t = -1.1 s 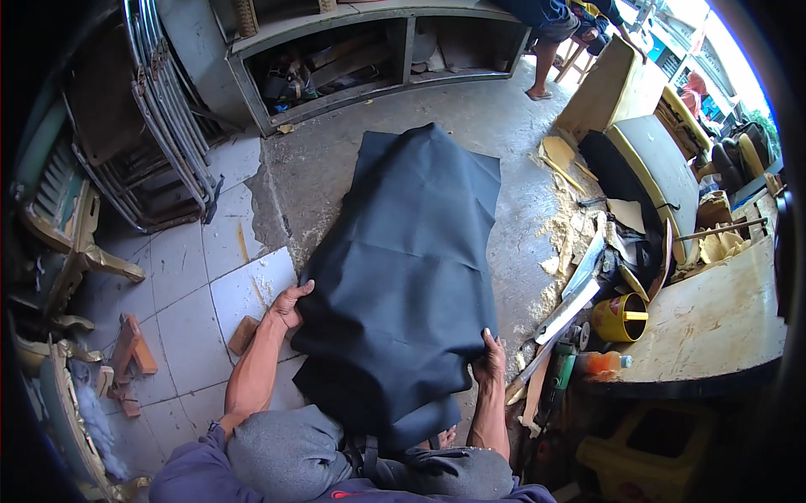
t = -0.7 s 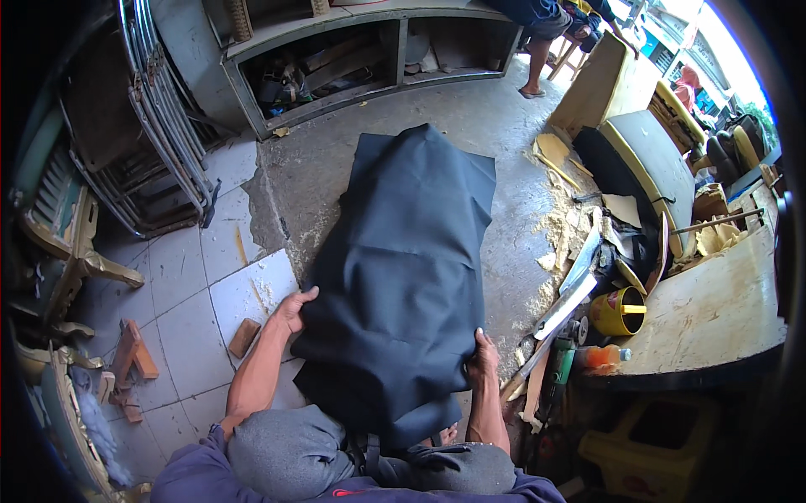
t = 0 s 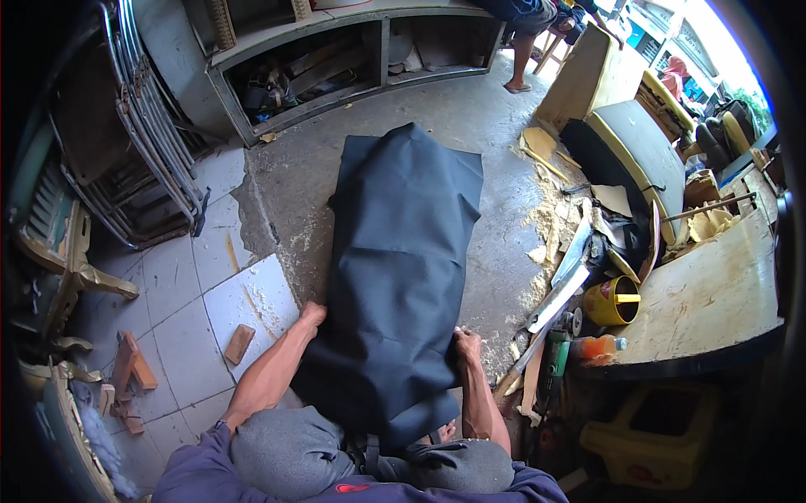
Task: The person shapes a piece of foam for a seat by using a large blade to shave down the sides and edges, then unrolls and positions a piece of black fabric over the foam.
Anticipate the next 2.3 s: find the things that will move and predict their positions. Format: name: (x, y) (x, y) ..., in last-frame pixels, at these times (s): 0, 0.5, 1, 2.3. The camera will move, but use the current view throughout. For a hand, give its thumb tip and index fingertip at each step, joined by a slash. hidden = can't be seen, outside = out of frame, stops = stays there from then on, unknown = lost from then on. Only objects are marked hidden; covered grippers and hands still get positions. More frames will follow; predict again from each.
black fabric sheet: (394, 279) (399, 276) (392, 242) (395, 235)
left hand: (325, 309)/(319, 306) (372, 206)/(374, 187) (425, 250)/(417, 220) (435, 255)/(427, 224)
right hand: (455, 325)/(453, 331) (462, 328)/(462, 333) (416, 218)/(420, 197) (411, 205)/(410, 190)

